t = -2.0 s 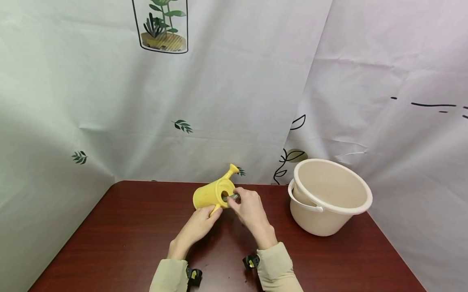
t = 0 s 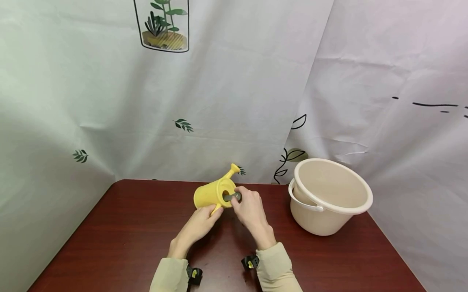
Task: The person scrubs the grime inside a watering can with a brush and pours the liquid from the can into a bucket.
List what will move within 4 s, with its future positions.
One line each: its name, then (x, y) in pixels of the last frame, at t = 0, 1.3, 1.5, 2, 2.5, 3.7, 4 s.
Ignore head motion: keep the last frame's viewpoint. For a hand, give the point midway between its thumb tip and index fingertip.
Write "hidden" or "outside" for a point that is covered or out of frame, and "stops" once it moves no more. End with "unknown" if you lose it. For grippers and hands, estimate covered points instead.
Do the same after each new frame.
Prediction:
right hand: (230, 195) (238, 191) (239, 190) (238, 190) (241, 190) stops

